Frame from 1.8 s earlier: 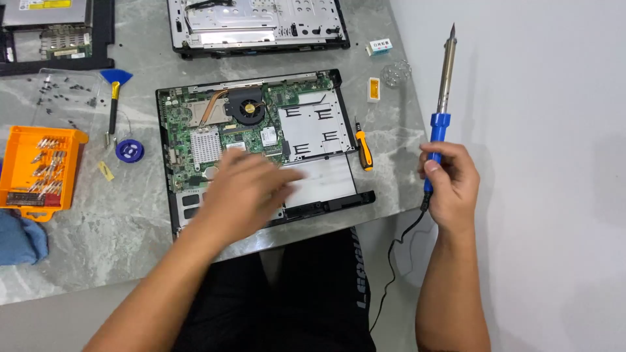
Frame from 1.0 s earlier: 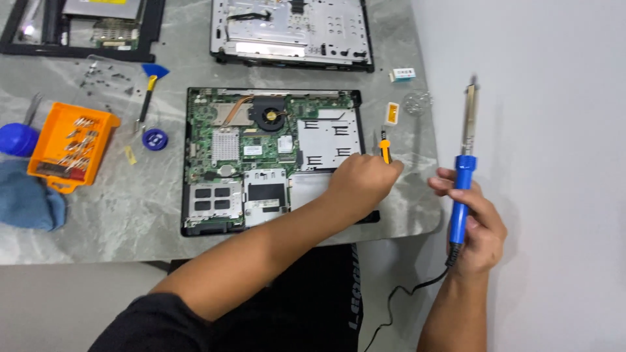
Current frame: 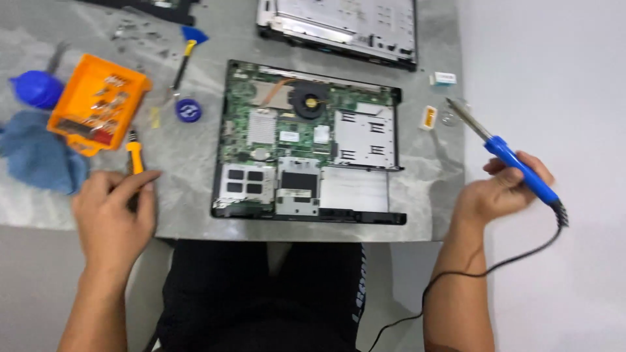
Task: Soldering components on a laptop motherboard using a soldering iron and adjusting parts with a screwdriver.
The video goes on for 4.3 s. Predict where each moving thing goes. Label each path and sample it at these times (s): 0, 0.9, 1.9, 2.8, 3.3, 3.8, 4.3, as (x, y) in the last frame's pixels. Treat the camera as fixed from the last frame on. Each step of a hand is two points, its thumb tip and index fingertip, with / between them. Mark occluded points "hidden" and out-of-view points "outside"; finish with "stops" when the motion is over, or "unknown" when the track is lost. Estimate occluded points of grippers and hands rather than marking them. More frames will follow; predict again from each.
blue soldering iron: (500, 149) (487, 148) (476, 140) (478, 141) (486, 117) (456, 99) (483, 154)
orange and black screwdriver: (135, 158) (139, 150) (141, 144) stops
left hand: (147, 184)/(157, 174) (147, 178)/(143, 166) (131, 189)/(126, 186) (130, 188)/(125, 186) (123, 139)/(119, 138) (202, 92)/(173, 87) (195, 115)/(183, 90)
right hand: (519, 176)/(520, 159) (502, 168)/(506, 155) (488, 155)/(491, 146) (488, 160)/(491, 149) (512, 173)/(503, 174) (489, 176)/(481, 175) (509, 185)/(494, 166)

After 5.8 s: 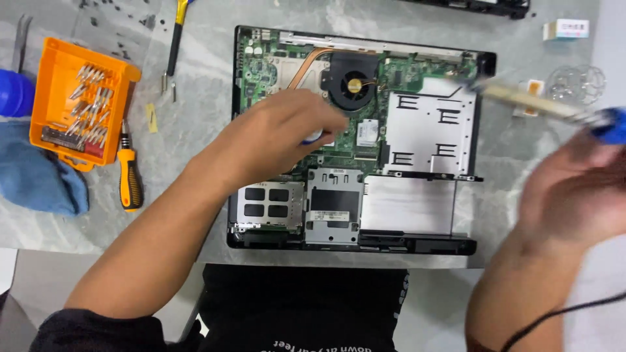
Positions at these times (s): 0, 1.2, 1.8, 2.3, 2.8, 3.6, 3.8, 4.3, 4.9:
blue soldering iron: (602, 122) (515, 177) (509, 166) (497, 172) (486, 171) (479, 171) stops
left hand: (328, 129)/(337, 133) (336, 126)/(340, 146) (326, 122)/(330, 144) (331, 125)/(333, 145) (335, 130)/(334, 147) (331, 127)/(331, 148) (333, 129)/(332, 148) stops
right hand: outside (616, 179)/(560, 176) (582, 154)/(554, 158) (578, 152)/(555, 171) (566, 149)/(543, 169) (558, 149)/(530, 167) stops

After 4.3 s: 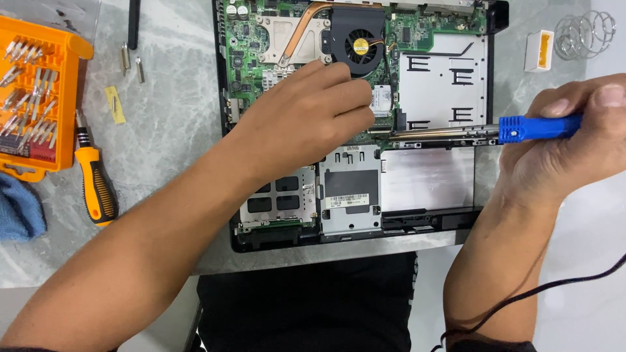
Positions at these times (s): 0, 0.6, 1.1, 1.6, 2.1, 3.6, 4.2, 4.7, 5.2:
blue soldering iron: (510, 130) (509, 130) (523, 128) (511, 130) (510, 130) (511, 129) (509, 131) stops
left hand: (345, 98)/(349, 122) (347, 99)/(353, 118) (349, 100)/(355, 117) (346, 96)/(347, 121) (345, 96)/(347, 123) (346, 94)/(357, 116) stops

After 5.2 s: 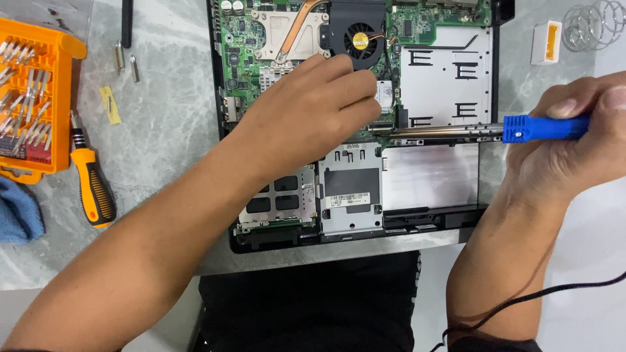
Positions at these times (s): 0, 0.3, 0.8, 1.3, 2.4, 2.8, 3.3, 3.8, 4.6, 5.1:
blue soldering iron: (514, 129) (513, 129) (514, 133) (510, 141) (518, 132) (515, 131) (514, 130) (515, 130) (540, 123) (552, 131)
left hand: (343, 90)/(358, 110) (342, 91)/(357, 110) (342, 90)/(357, 110) (343, 92)/(358, 109) (343, 91)/(358, 110) (343, 93)/(361, 107) (343, 94)/(363, 106) (341, 93)/(363, 105) (340, 105)/(373, 101) (366, 111)/(370, 111)
right hand: (616, 89)/(583, 117) (615, 89)/(586, 115) (614, 97)/(575, 118) (614, 110)/(569, 130) (619, 97)/(583, 117) (617, 96)/(579, 116) (619, 95)/(578, 121) (621, 91)/(582, 118) outside outside

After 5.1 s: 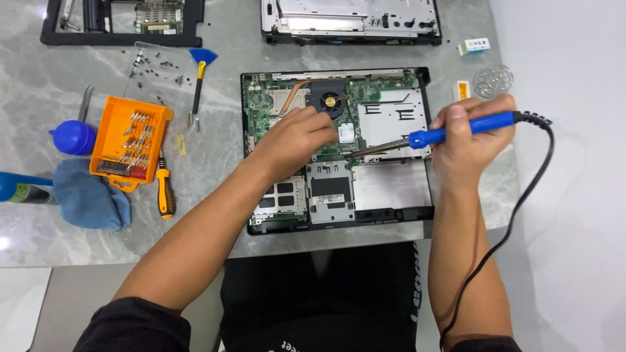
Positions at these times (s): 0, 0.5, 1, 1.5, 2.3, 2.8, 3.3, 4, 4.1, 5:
blue soldering iron: (424, 138) (423, 144) (422, 151) (423, 150) (426, 146) (455, 135) (446, 143) (456, 129) (461, 134) (432, 147)
left hand: (330, 141)/(335, 143) (330, 142)/(329, 146) (332, 142)/(333, 145) (331, 142)/(330, 145) (331, 141)/(330, 143) (324, 141)/(333, 142) (324, 146)/(325, 147) (309, 143)/(327, 143) (314, 143)/(328, 142) (315, 134)/(330, 138)
right hand: (456, 103)/(470, 116) (456, 107)/(469, 126) (450, 113)/(461, 135) (456, 114)/(465, 134) (457, 111)/(468, 131) (501, 116)/(494, 132) (491, 127)/(482, 144) (511, 124)/(503, 127) (508, 148)/(511, 140) (458, 135)/(473, 137)

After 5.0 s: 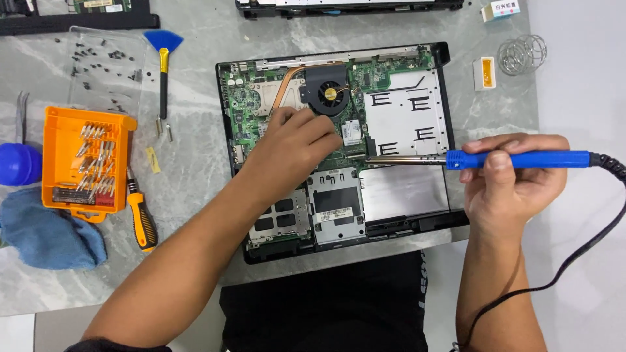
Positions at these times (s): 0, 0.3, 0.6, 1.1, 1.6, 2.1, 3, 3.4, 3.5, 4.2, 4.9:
blue soldering iron: (462, 159) (453, 157) (453, 158) (451, 161) (451, 158) (442, 176) (456, 158) (453, 156) (453, 156) (464, 164) (452, 153)
right hand: (500, 149)/(515, 147) (487, 146)/(504, 144) (487, 148)/(503, 145) (484, 151)/(499, 149) (479, 144)/(495, 148) (460, 177)/(480, 173) (486, 146)/(494, 150) (483, 143)/(488, 148) (484, 145)/(487, 150) (498, 155)/(507, 158) (481, 143)/(488, 148)

